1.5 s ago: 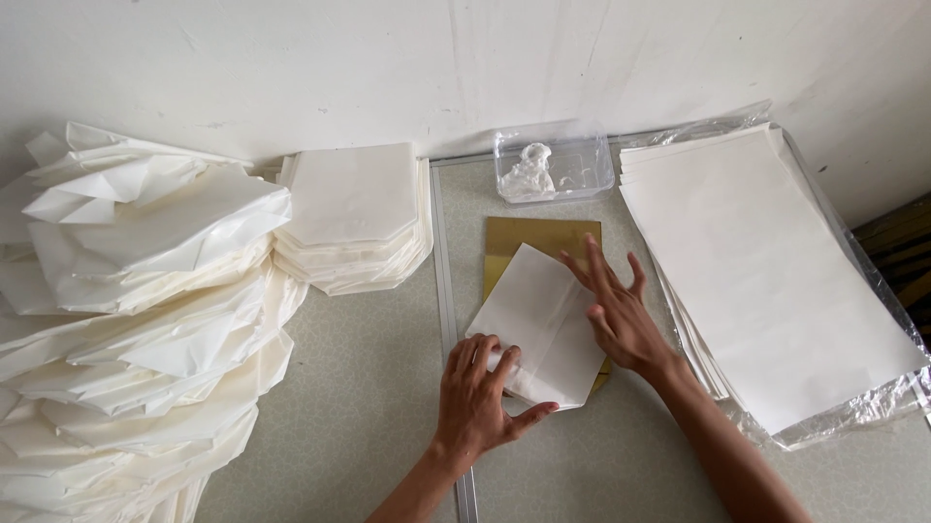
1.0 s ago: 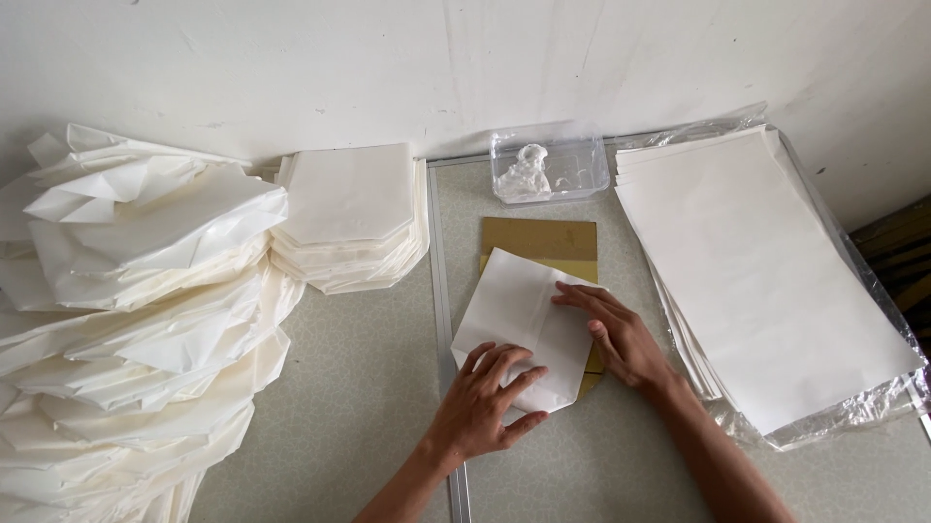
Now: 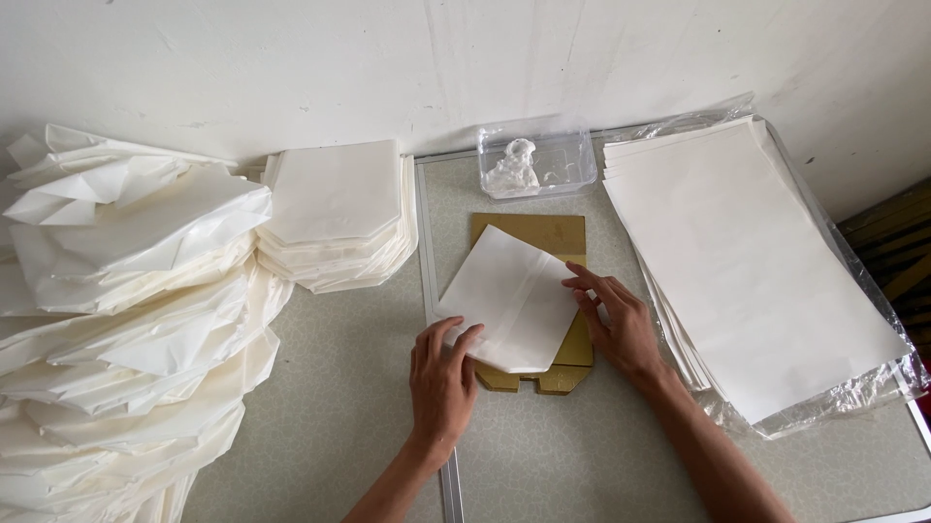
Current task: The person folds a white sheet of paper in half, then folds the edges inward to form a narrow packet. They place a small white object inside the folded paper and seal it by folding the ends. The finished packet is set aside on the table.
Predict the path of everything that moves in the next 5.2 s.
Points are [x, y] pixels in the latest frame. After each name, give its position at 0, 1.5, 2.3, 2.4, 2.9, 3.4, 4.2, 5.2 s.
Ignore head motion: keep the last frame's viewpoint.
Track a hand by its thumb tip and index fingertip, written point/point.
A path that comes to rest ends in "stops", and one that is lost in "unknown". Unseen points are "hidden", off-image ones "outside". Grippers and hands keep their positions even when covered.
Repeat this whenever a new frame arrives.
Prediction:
folded white paper packet: [509, 301] [472, 319] [452, 319] [450, 318] [454, 322] stops
left hand: [460, 358]/[477, 327] [539, 393]/[543, 349] [515, 310]/[520, 292] [519, 313]/[517, 289] [518, 362]/[536, 338] [541, 355]/[532, 304] [543, 349]/[528, 297] [545, 349]/[526, 294]
right hand: [578, 294]/[570, 264] [559, 316]/[545, 294] [558, 318]/[539, 296] [561, 317]/[541, 290] [547, 333]/[536, 308] [551, 319]/[535, 296] [557, 336]/[533, 308] [550, 324]/[545, 277]

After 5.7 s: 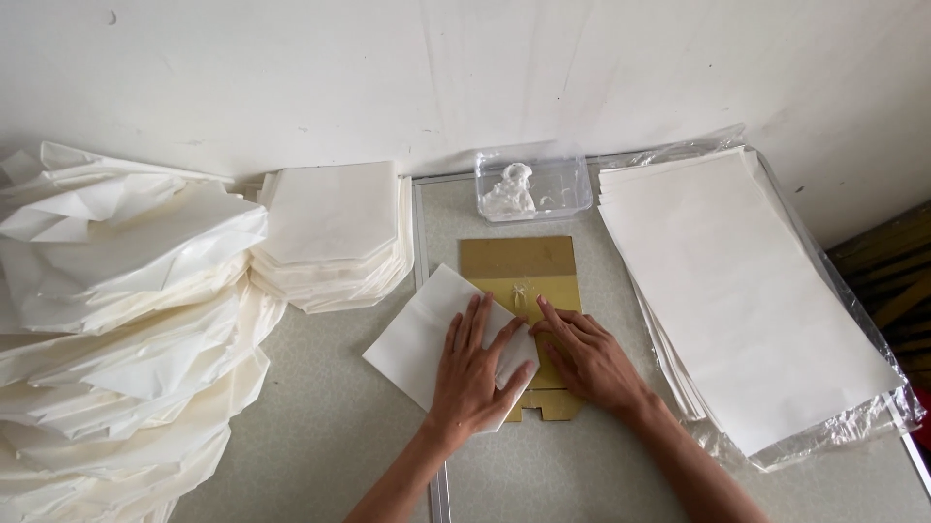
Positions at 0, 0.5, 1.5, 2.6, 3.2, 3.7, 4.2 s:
left hand: [533, 362]/[523, 317] [509, 350]/[515, 314] [535, 367]/[523, 321] [531, 366]/[512, 307] [539, 364]/[513, 304] [537, 369]/[519, 307] [541, 372]/[518, 307]
right hand: [541, 348]/[542, 300] [547, 348]/[538, 310] [544, 362]/[528, 329] [579, 382]/[532, 333] [538, 361]/[553, 302] [527, 408]/[502, 338] [537, 358]/[533, 293]

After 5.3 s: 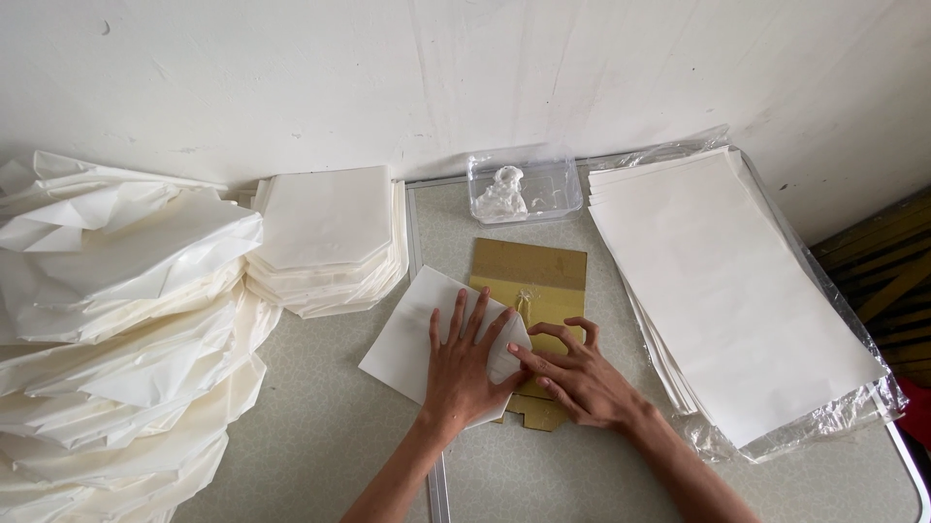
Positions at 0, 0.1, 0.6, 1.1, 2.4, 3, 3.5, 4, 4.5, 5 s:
left hand: [533, 370]/[511, 307] [536, 373]/[511, 307] [539, 375]/[513, 312] [538, 375]/[515, 311] [511, 350]/[514, 311] [534, 379]/[513, 310] [536, 382]/[513, 307] [540, 389]/[512, 308] [532, 385]/[506, 304] [541, 391]/[508, 306]
right hand: [542, 382]/[512, 345] [546, 366]/[524, 326] [546, 391]/[520, 323] [543, 359]/[535, 290] [548, 414]/[516, 343] [551, 412]/[512, 342] [544, 412]/[500, 356] [536, 394]/[489, 359] [512, 399]/[507, 320] [532, 338]/[535, 278]

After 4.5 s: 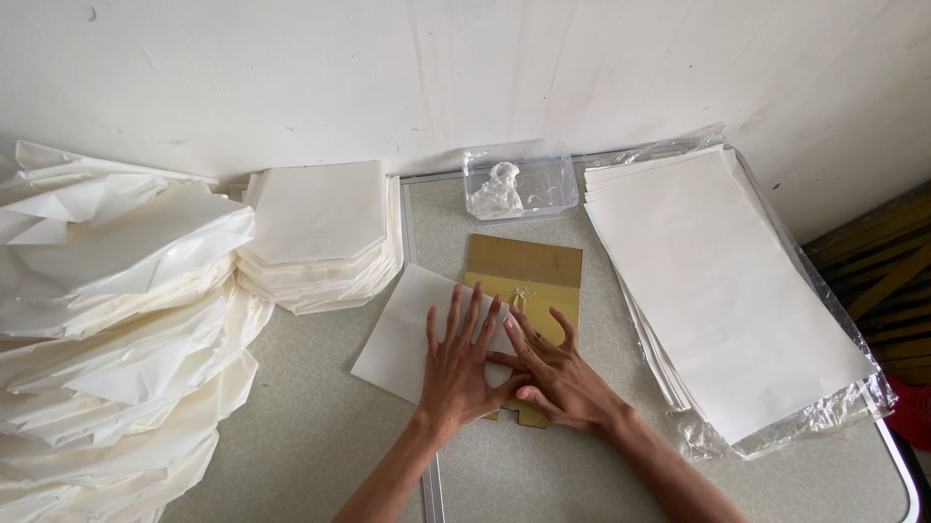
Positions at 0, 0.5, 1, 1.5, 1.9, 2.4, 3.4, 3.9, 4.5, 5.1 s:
left hand: [525, 383]/[500, 302] [535, 389]/[501, 303] stops
right hand: [505, 397]/[501, 319] [525, 336]/[529, 276] [518, 367]/[524, 294] [534, 374]/[525, 292] [535, 378]/[524, 294] [536, 388]/[523, 302] [546, 382]/[523, 304] [542, 393]/[508, 323] [541, 418]/[509, 326] [550, 364]/[534, 296]

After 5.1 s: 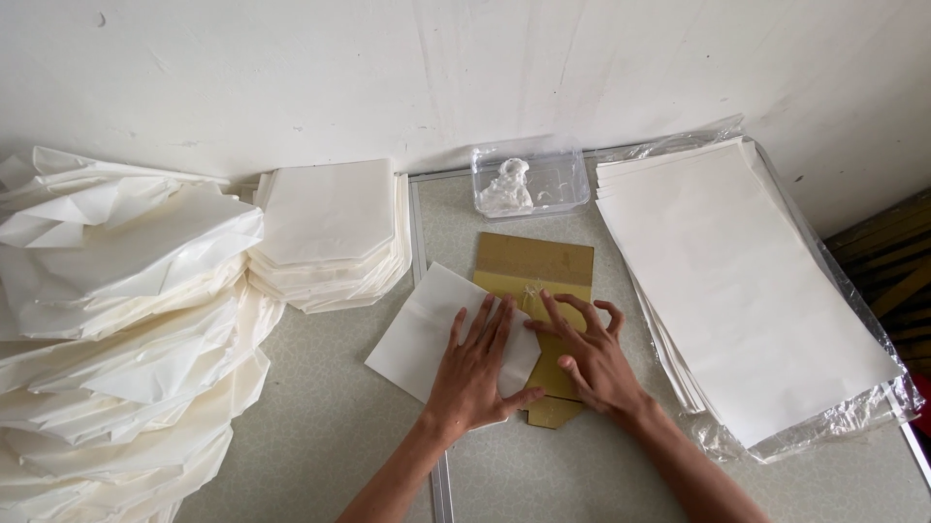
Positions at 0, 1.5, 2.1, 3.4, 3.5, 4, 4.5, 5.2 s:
left hand: [546, 394]/[513, 304] [550, 402]/[522, 312] [548, 396]/[531, 317] [549, 392]/[531, 314] [550, 391]/[529, 316] [547, 389]/[529, 311] [546, 390]/[520, 321] [547, 392]/[518, 314]
right hand: [560, 365]/[544, 296] [547, 353]/[544, 286] [557, 365]/[542, 295] [552, 392]/[520, 324] [552, 389]/[522, 320] [567, 367]/[529, 309] [562, 355]/[531, 300] [545, 376]/[536, 303]

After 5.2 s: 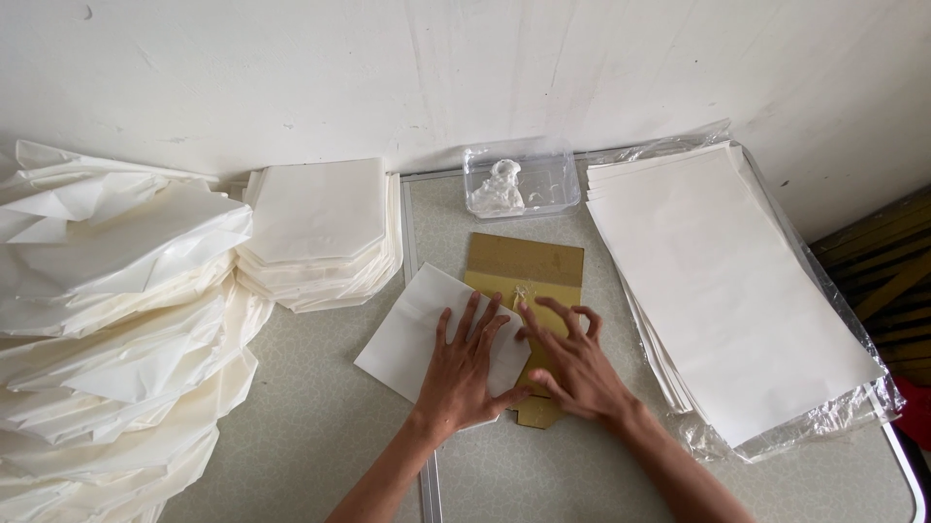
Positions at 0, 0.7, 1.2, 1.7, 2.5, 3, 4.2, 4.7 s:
left hand: [535, 392]/[507, 314] [535, 392]/[500, 304] [536, 391]/[512, 315] [538, 391]/[510, 314] [533, 380]/[504, 303] [532, 385]/[507, 310] [494, 349]/[500, 314] [478, 329]/[468, 293]
right hand: [533, 376]/[525, 303] [533, 363]/[531, 296] [515, 386]/[496, 327] [536, 378]/[502, 327] [539, 397]/[499, 340] [535, 401]/[511, 318] [547, 334]/[526, 306] [547, 328]/[531, 299]

